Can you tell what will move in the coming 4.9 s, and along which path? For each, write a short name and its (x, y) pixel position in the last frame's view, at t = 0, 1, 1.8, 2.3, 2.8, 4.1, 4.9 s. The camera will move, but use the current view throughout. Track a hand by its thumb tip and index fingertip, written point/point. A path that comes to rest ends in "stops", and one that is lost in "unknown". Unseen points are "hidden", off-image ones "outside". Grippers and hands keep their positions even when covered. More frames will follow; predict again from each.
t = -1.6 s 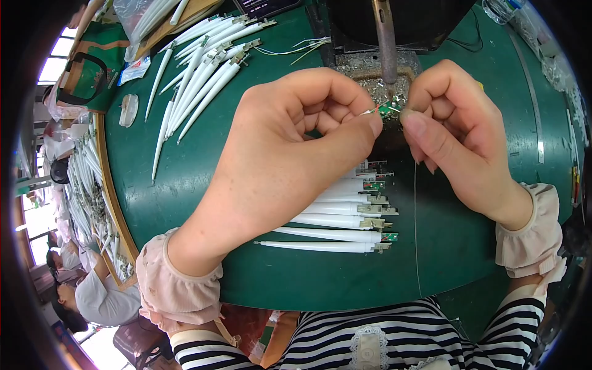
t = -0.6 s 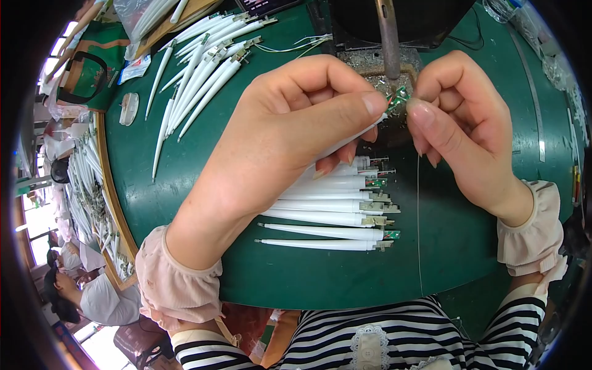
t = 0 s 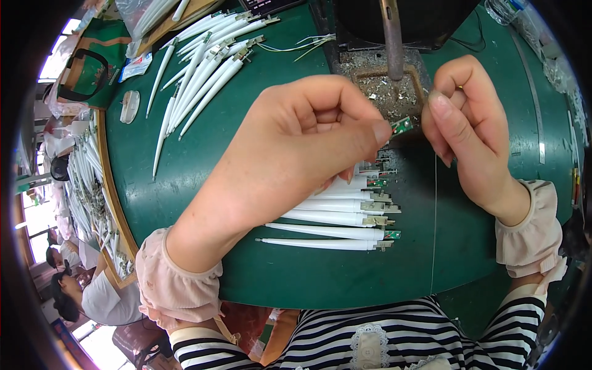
white stylus with circuit board: hidden (243, 101) (325, 178) (331, 179) (329, 178) (334, 148) (335, 168)
thin solder wire: (436, 194) (423, 214) (403, 230) (402, 230) (407, 225) (431, 199) (426, 223)
left hand: (380, 129)/(376, 131) (278, 91)/(267, 80) (370, 184)/(367, 165) (365, 183)/(368, 166) (366, 177)/(367, 162) (373, 119)/(369, 119) (362, 163)/(364, 147)
right hand: (440, 97)/(440, 98) (417, 135)/(428, 130) (413, 166)/(406, 149) (410, 174)/(406, 145) (405, 161)/(404, 140) (423, 126)/(428, 100) (406, 157)/(407, 141)

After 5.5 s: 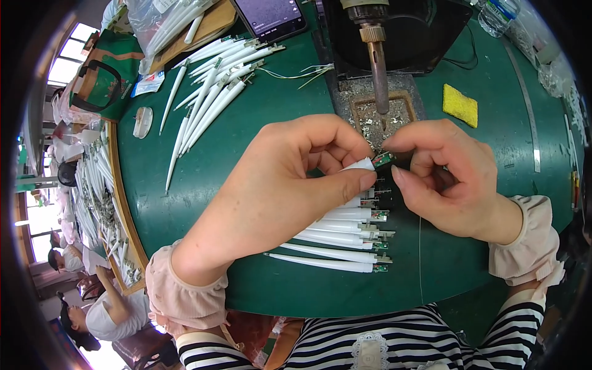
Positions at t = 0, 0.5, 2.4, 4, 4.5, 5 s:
white stylus with circuit board: (333, 179) (331, 188) (328, 152) (329, 155) (328, 161) (323, 213)
thin solder wire: (420, 235) (419, 234) (406, 210) (400, 211) (411, 209) (417, 218)
left hand: (368, 184)/(362, 159) (367, 196)/(367, 172) (371, 134)/(366, 128) (367, 134)/(365, 131) (364, 142)/(362, 139) (363, 220)/(367, 206)
right hand: (405, 173)/(399, 151) (398, 176)/(399, 166) (408, 139)/(410, 133) (405, 139)/(404, 134) (421, 128)/(419, 127) (424, 133)/(424, 133)

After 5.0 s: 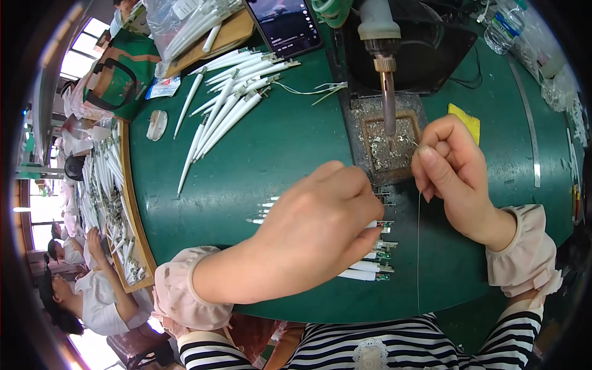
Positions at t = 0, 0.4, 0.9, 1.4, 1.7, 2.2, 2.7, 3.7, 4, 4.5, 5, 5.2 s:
white stylus with circuit board: (232, 120) (233, 123) (234, 127) (334, 202) (342, 203) (345, 205) (343, 204) (346, 177) (345, 172) (347, 174) (351, 196) (348, 213)
thin solder wire: (418, 229) (418, 230) (417, 234) (403, 251) (400, 247) (401, 245) (409, 244) (412, 230) (407, 224) (409, 222) (409, 240) (411, 246)
left hand: (368, 231)/(372, 218) (285, 118)/(277, 106) (255, 115)/(248, 110) (341, 206)/(348, 186) (361, 210)/(362, 190) (378, 204)/(374, 193) (379, 199)/(375, 188) (377, 162)/(375, 156) (373, 150)/(372, 147) (375, 147)/(373, 142) (378, 169)/(384, 169) (381, 185)/(387, 186)
right hand: (427, 151)/(427, 151) (425, 153)/(427, 153) (421, 160)/(422, 162) (404, 192)/(403, 174) (410, 190)/(402, 176) (409, 195)/(407, 176) (413, 198)/(408, 181) (413, 171)/(417, 160) (410, 160)/(412, 148) (413, 158)/(416, 149) (406, 180)/(408, 173) (410, 193)/(408, 192)

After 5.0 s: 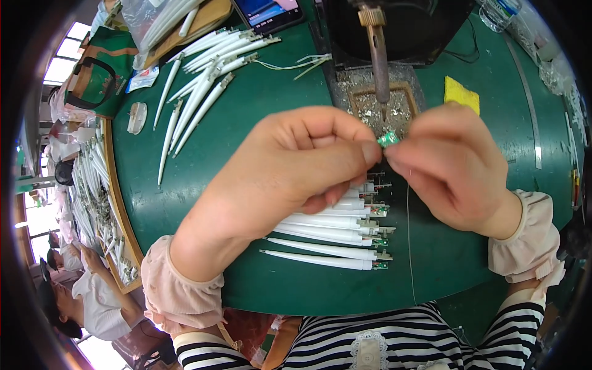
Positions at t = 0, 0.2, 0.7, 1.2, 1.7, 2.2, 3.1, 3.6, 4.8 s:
white stylus with circuit board: (338, 178) (337, 197) (335, 190) (328, 187) (331, 177) (333, 170) (338, 161) (336, 164) (309, 201)
thin solder wire: (409, 227) (410, 234) (412, 235) (410, 232) (418, 225) (406, 217) (400, 209) (406, 207) (484, 207)
left hand: (369, 146)/(376, 145) (374, 164)/(381, 165) (378, 174)/(378, 162) (366, 186)/(363, 172) (376, 164)/(366, 158) (378, 152)/(368, 143) (365, 129)/(357, 134) (359, 122)/(361, 138) (344, 218)/(351, 210)
right hand: (402, 158)/(404, 150) (407, 173)/(406, 172) (411, 175)/(411, 159) (403, 169)/(406, 156) (412, 165)/(422, 141) (402, 148)/(410, 125) (408, 131)/(414, 121) (422, 122)/(424, 117) (479, 116)/(481, 105)

